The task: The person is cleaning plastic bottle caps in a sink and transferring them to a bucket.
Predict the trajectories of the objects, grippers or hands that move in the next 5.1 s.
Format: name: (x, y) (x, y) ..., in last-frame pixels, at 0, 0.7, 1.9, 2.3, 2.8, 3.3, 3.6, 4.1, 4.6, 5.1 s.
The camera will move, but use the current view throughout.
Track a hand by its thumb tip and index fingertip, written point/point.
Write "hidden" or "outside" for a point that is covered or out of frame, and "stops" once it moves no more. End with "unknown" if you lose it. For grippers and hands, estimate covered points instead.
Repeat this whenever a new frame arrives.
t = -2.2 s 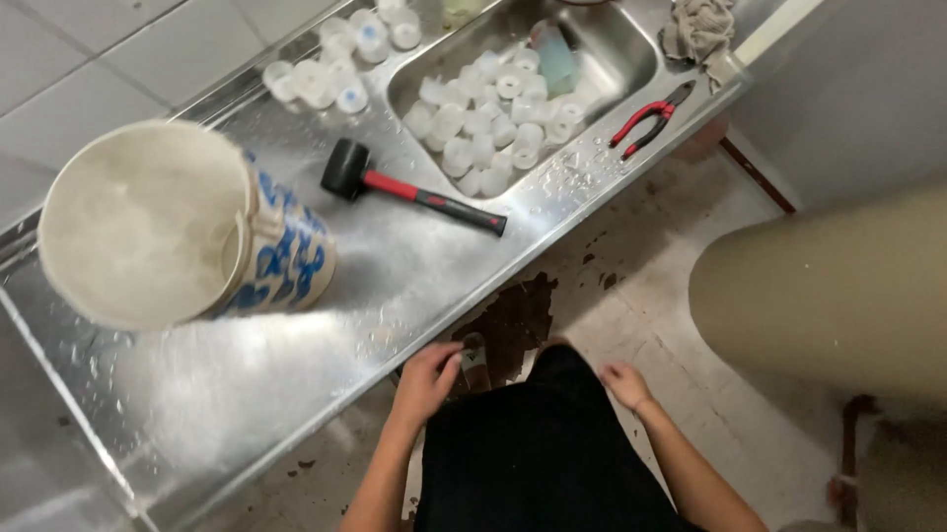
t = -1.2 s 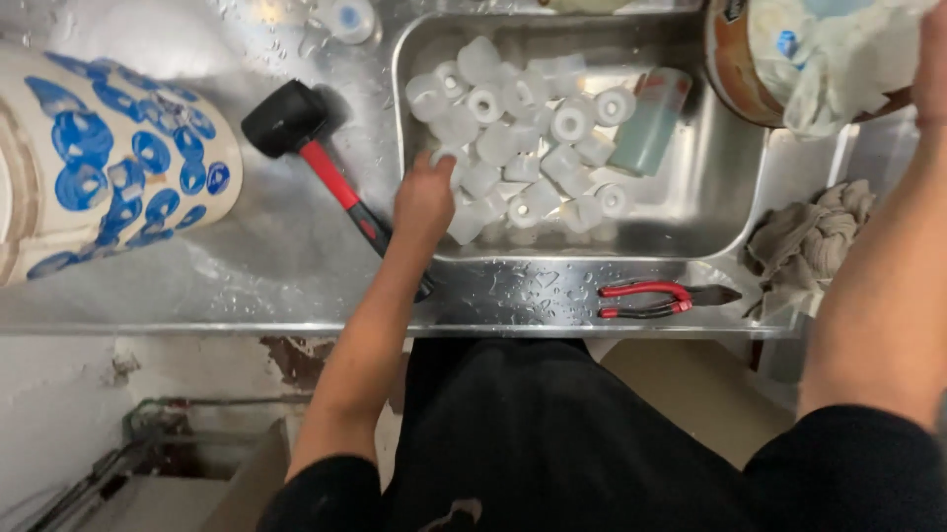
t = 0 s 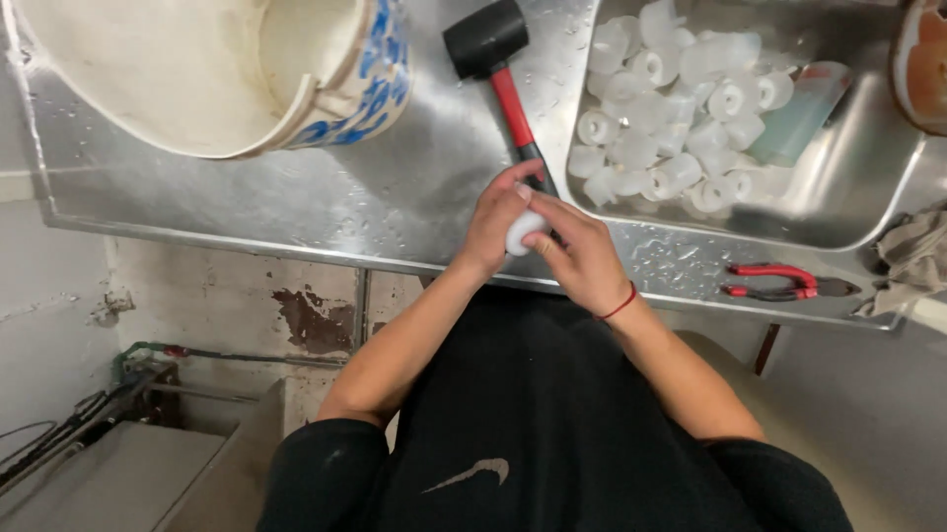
translucent white plastic cap: (525, 232) (242, 6) hidden hidden hidden (320, 21) stops
translucent white plastic cap: hidden hidden (627, 180) (653, 196) (627, 196) (480, 233) (203, 145) hidden hidden hidden
translucent white plastic cap: hidden hidden hidden hidden hidden hidden hidden hidden (655, 130) (635, 187)
left hand: (530, 195)/(543, 167) (315, 218)/(229, 172) (624, 195)/(621, 205) (645, 184)/(657, 204) (619, 173)/(616, 210) (495, 222)/(499, 230) (313, 202)/(97, 150) (650, 140)/(654, 104) (647, 143)/(653, 112) (629, 197)/(643, 206)
right hand: (524, 239)/(524, 201) (613, 263)/(594, 256) outside outside (629, 225)/(656, 177) (497, 245)/(494, 218) (568, 251)/(567, 228) (704, 244)/(698, 231) outside outside

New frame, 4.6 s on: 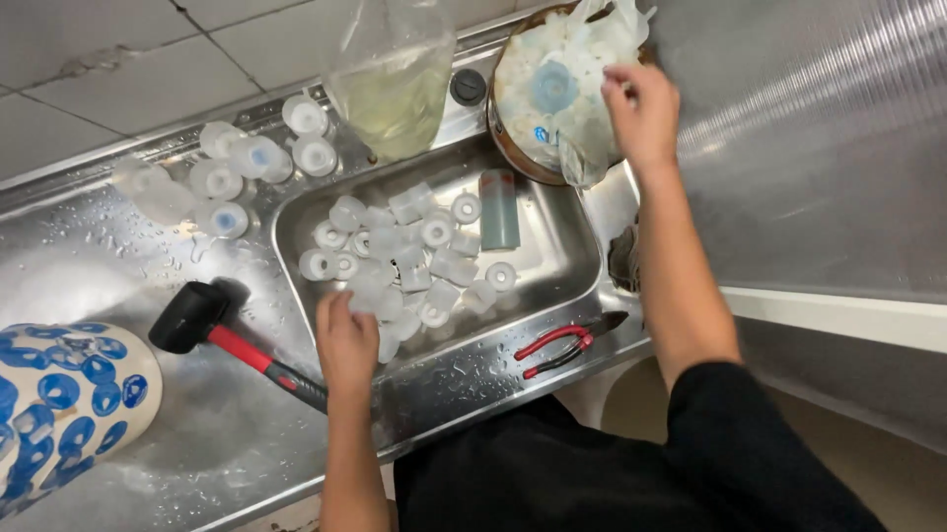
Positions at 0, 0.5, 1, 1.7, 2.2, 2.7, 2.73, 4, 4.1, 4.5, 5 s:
translucent white plastic cap: (360, 303) (349, 363) (314, 406) outside hidden hidden hidden hidden hidden outside outside
translucent white plastic cap: hidden hidden hidden hidden hidden (350, 289) (352, 295) (355, 374) (325, 389) (92, 469) outside
left hand: (357, 316)/(350, 292) (348, 375)/(376, 368) (315, 369)/(356, 386) outside (329, 309)/(305, 283) (358, 307)/(355, 305) (361, 319)/(358, 317) (315, 371)/(340, 388) (285, 392)/(309, 406) outside (278, 366)/(270, 344)
right hand: (607, 90)/(600, 80) (567, 121)/(563, 112) (337, 413)/(340, 365) (275, 465)/(262, 433) (419, 427)/(412, 411) (582, 160)/(583, 148) (587, 132)/(589, 117) (297, 431)/(289, 387) (267, 445)/(262, 416) (245, 466)/(231, 440) (367, 439)/(356, 433)

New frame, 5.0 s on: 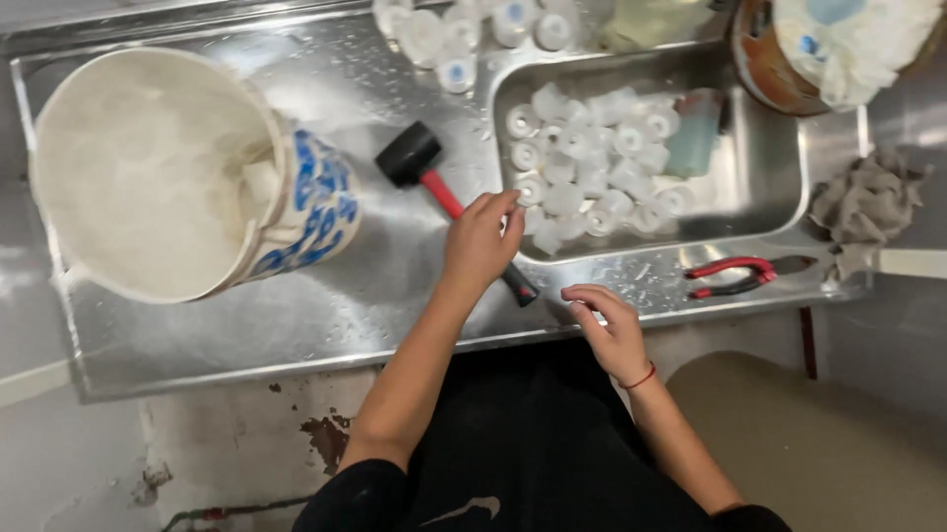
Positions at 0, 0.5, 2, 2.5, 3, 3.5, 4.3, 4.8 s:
translucent white plastic cap: hidden hidden (540, 256) (426, 305) (247, 165) hidden hidden hidden
left hand: (517, 210)/(512, 188) (512, 171)/(512, 168) (531, 237)/(546, 265) (450, 313)/(418, 283) (471, 245)/(464, 236) (570, 175)/(574, 146) (582, 231)/(575, 236) (552, 195)/(573, 221)
right hand: (575, 302)/(566, 294) (757, 243)/(754, 229) (543, 275)/(541, 227) (489, 292)/(489, 254) (687, 408)/(679, 356) outside outside (620, 224)/(626, 224)

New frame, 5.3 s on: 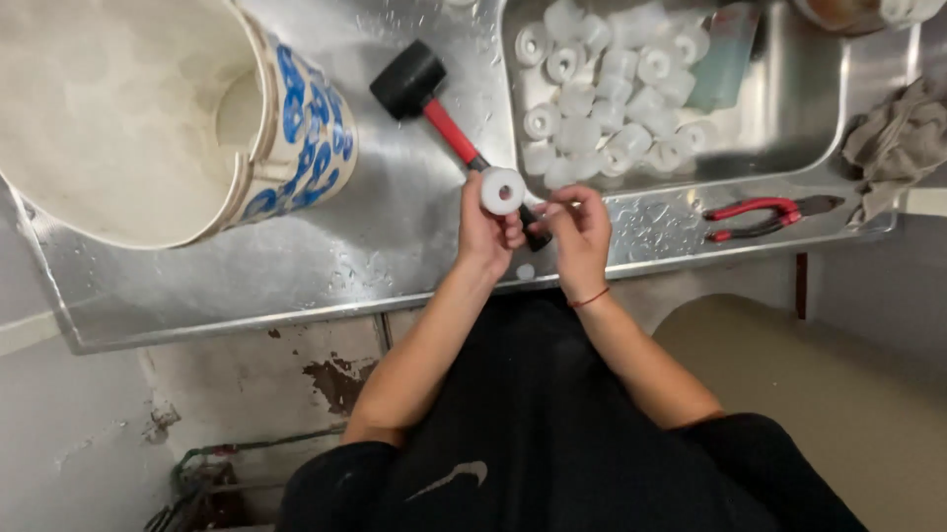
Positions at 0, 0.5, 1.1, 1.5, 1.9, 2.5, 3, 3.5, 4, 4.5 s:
translucent white plastic cap: (502, 191) (439, 188) (505, 244) (515, 260) (560, 248) (581, 186) (524, 199) (465, 235) (247, 91) hidden
left hand: (475, 177)/(516, 204) (404, 180)/(451, 189) (495, 218)/(520, 237) (519, 235)/(535, 233) (566, 230)/(570, 222) (571, 164)/(605, 179) (517, 178)/(529, 202) (460, 233)/(440, 230) (532, 137)/(528, 119) (556, 84)/(555, 77)
right hand: (555, 215)/(557, 209) (617, 265)/(613, 262) (605, 141)/(613, 111) outside outside (679, 149)/(674, 138) (533, 219)/(543, 184) (481, 237)/(478, 187) (631, 229)/(624, 218) (782, 198)/(773, 189)

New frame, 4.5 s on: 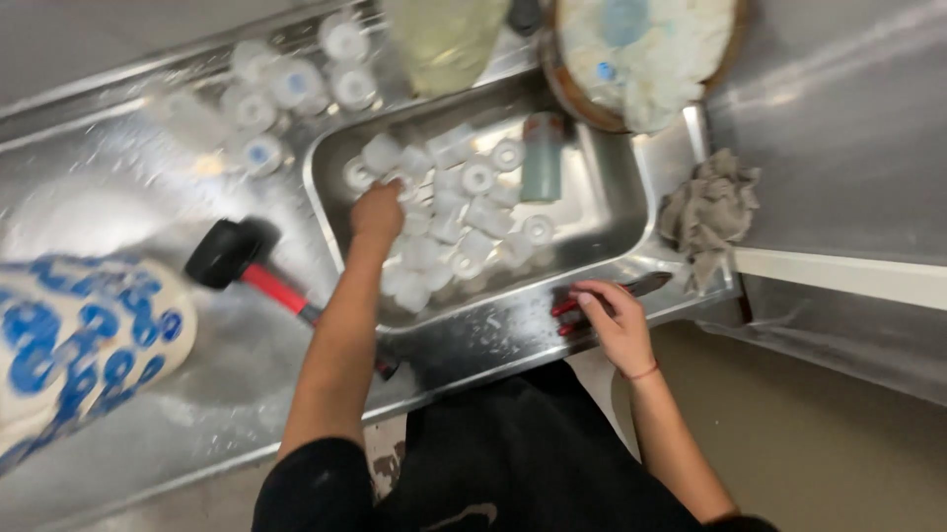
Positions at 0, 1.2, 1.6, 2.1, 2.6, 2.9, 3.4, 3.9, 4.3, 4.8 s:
translucent white plastic cap: hidden (394, 293) (357, 321) (297, 360) outside hidden hidden hidden hidden hidden
translucent white plastic cap: hidden hidden hidden hidden hidden hidden (373, 194) (430, 322) (452, 303) (364, 362)
left hand: (395, 195)/(398, 185) (375, 290)/(390, 282) (344, 305)/(364, 309) (290, 352)/(305, 336) outside (344, 250)/(336, 227) (375, 213)/(374, 216) (429, 323)/(439, 321) (437, 295)/(461, 300) (380, 344)/(391, 358)
right hand: (583, 292)/(575, 283) (603, 121)/(604, 113) (369, 340)/(361, 328) (297, 373)/(279, 354) (416, 345)/(401, 348) (497, 332)/(482, 316) (639, 157)/(635, 146) (679, 25)/(666, 9) (471, 315)/(476, 301) (354, 389)/(335, 359)

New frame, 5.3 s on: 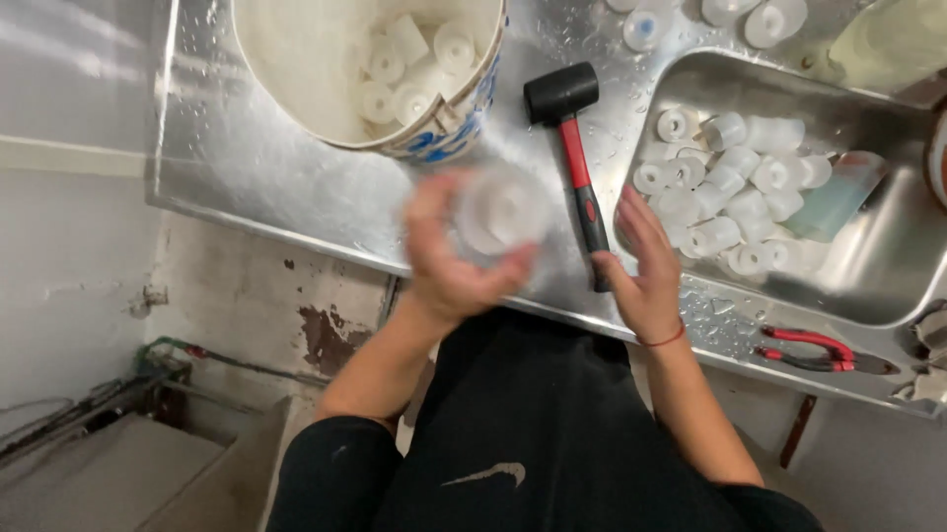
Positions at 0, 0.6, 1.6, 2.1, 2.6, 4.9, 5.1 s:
translucent white plastic cap: (675, 126) (675, 126) (694, 251) (703, 241) (616, 241) hidden hidden
translucent white plastic cap: hidden hidden (721, 126) (721, 126) (721, 126) (676, 249) (658, 248)
left hand: (535, 243)/(461, 178) (675, 170)/(685, 145) (684, 260)/(658, 268) (686, 220)/(682, 224) (605, 218)/(599, 221) (663, 237)/(677, 230) (648, 228)/(667, 231)
right hand: (594, 253)/(622, 207) (722, 324)/(726, 309) outside (747, 262)/(769, 248) (613, 255)/(625, 210) outside outside

